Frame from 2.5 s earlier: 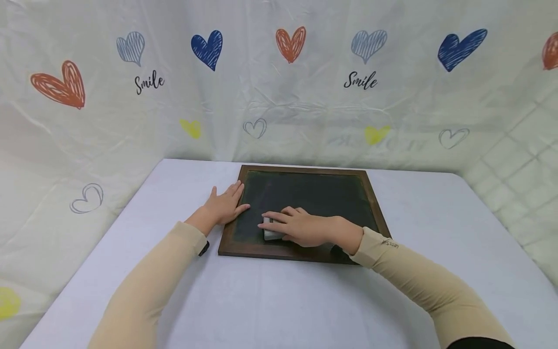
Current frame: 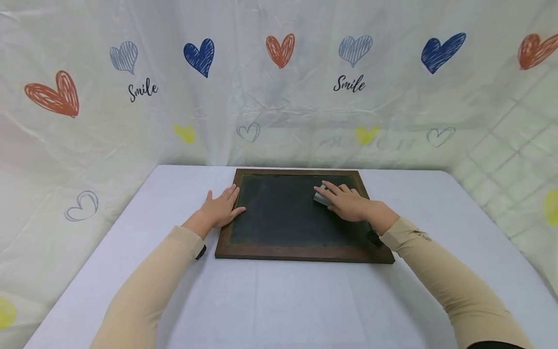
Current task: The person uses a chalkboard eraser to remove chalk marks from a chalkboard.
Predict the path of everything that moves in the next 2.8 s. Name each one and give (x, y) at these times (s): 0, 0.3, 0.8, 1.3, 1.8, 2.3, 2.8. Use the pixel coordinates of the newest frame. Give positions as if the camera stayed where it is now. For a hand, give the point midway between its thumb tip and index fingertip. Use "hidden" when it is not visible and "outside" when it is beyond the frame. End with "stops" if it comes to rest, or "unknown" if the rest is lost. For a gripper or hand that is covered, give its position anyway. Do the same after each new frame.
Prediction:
grey chalkboard eraser: (323, 196) (323, 196) (333, 191) (359, 186) (386, 184) (408, 190) (414, 196)
right hand: (328, 199) (329, 198) (338, 193) (364, 188) (393, 185) (417, 187) (425, 192)

